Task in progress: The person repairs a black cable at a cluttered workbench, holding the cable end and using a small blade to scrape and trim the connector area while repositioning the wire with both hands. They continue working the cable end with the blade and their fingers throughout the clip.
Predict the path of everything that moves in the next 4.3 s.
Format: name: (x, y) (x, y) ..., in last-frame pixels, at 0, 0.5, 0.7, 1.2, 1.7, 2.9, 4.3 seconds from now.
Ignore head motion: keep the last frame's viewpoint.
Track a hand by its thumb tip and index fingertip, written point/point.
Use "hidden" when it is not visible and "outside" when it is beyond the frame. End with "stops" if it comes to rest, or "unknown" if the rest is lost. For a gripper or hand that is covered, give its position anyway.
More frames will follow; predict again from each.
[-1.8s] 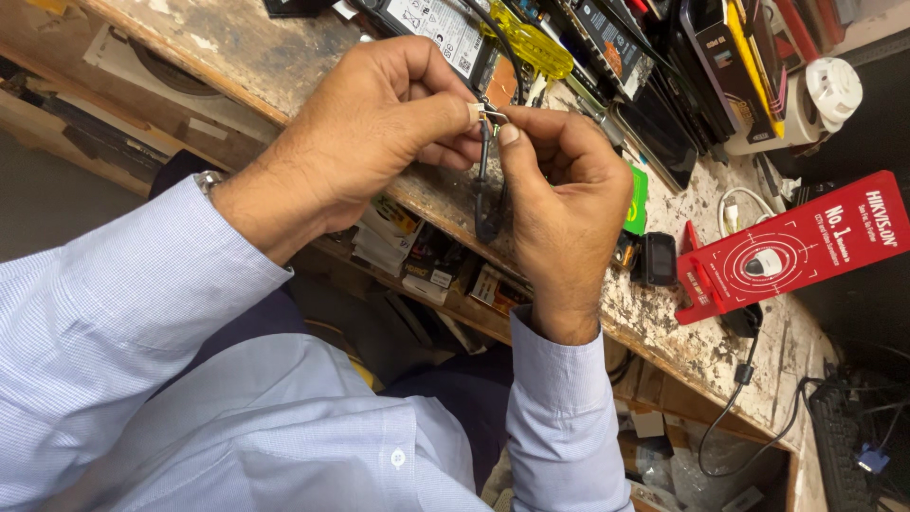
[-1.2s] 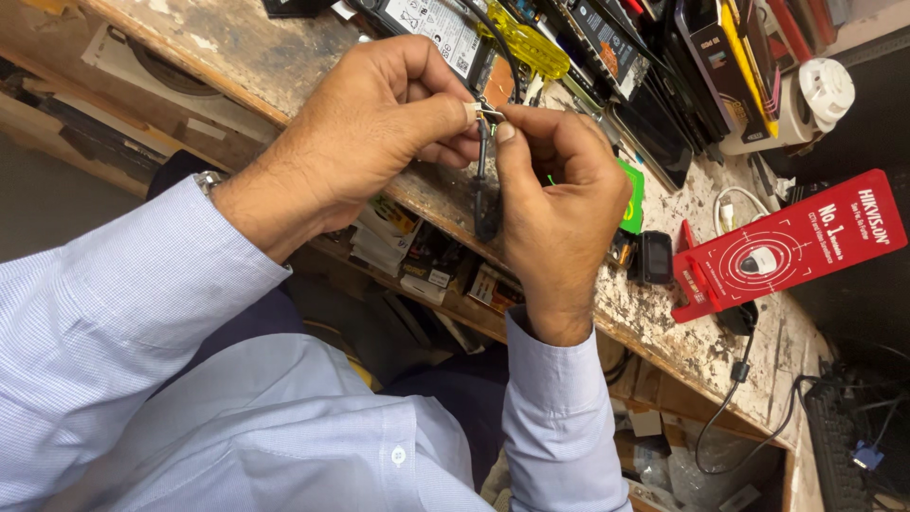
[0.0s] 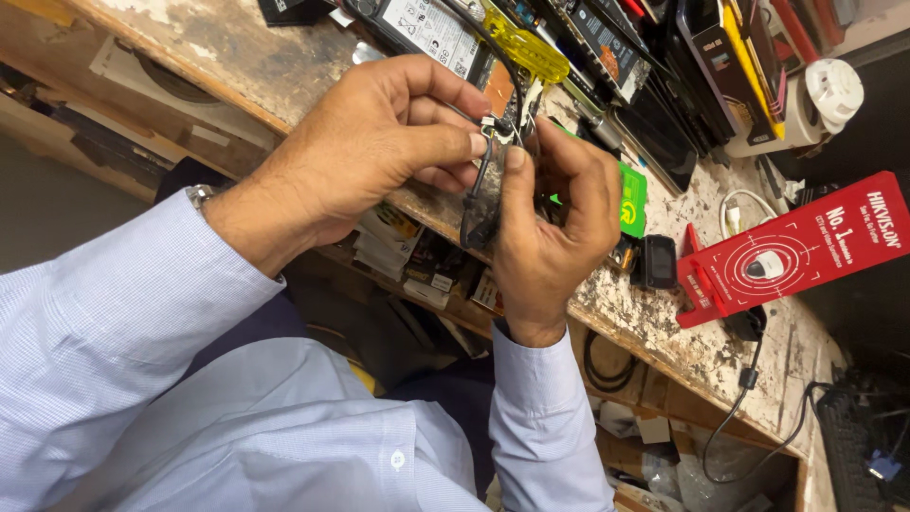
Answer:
black cable with white connector: (472, 196) (455, 190) (447, 185) (441, 189) (441, 191) (441, 187) (447, 195)
left hand: (472, 135)/(481, 113) (458, 115)/(470, 103) (458, 102)/(467, 105) (467, 119)/(472, 116) (472, 119)/(474, 117) (477, 138)/(487, 104) (492, 146)/(481, 111)
right hand: (517, 149)/(543, 124) (507, 150)/(522, 129) (502, 149)/(513, 130) (499, 146)/(504, 129) (500, 144)/(503, 130) (508, 141)/(511, 135) (523, 133)/(524, 160)

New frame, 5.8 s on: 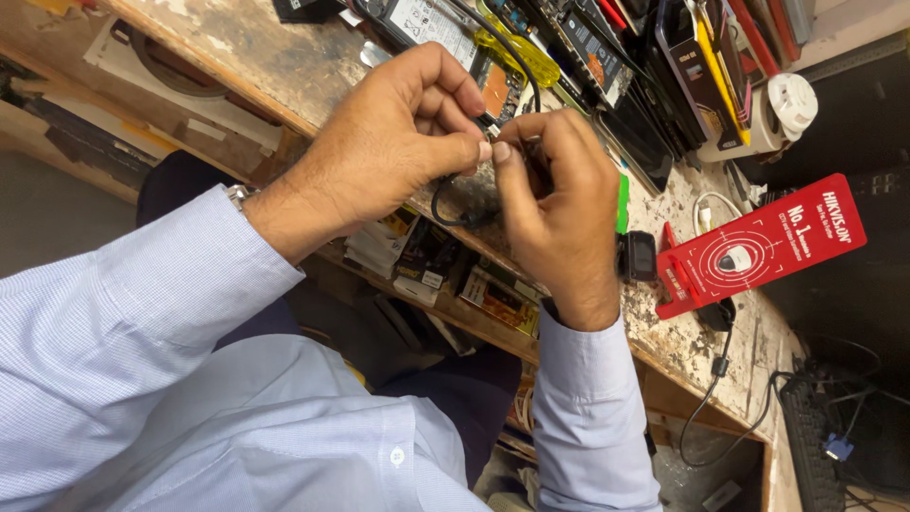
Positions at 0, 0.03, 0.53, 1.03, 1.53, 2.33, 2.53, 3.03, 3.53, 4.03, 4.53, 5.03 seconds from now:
black cable with white connector: (438, 193) (437, 194) (437, 194) (462, 187) (457, 184) (489, 123) (484, 118) (478, 119) (479, 115) (477, 113) (473, 111) (470, 109)
left hand: (476, 148)/(473, 114) (475, 148)/(473, 115) (479, 146)/(473, 114) (485, 119)/(483, 124) (478, 107)/(483, 107) (476, 103)/(483, 109) (467, 91)/(472, 105) (462, 89)/(462, 102) (454, 85)/(463, 103) (446, 79)/(459, 102) stops
right hand: (506, 145)/(511, 139) (507, 144)/(510, 138) (519, 143)/(522, 138) (512, 137)/(517, 130) (474, 144)/(493, 141) (493, 131)/(499, 122) (489, 125)/(498, 115) (484, 128)/(489, 121) (487, 128)/(493, 120) (486, 129)/(494, 120) (480, 120)/(487, 119) (473, 115)/(484, 120)

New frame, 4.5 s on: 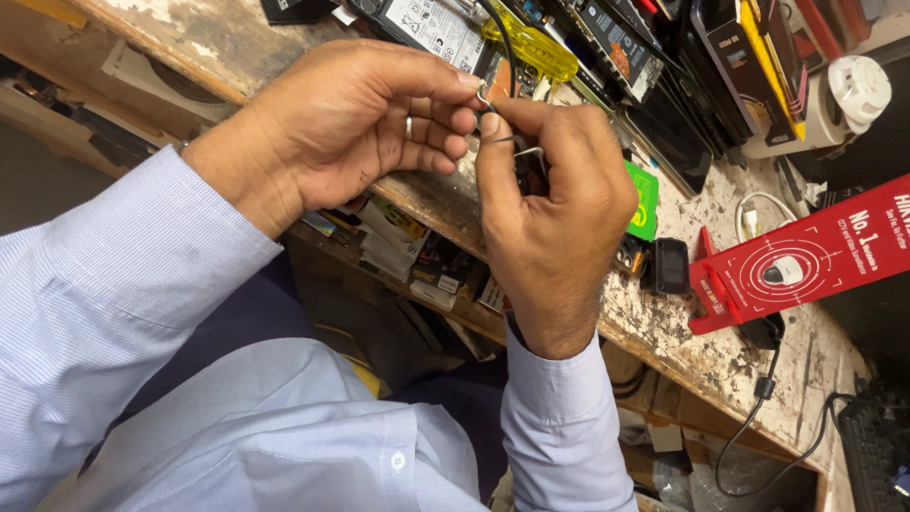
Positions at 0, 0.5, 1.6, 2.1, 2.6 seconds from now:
black cable with white connector: (488, 110) (484, 108) (486, 173) (484, 175) (492, 132)
right hand: (494, 119)/(502, 117) (487, 114)/(499, 119) (518, 121)/(525, 106) (545, 127)/(554, 113) (498, 150)/(515, 141)

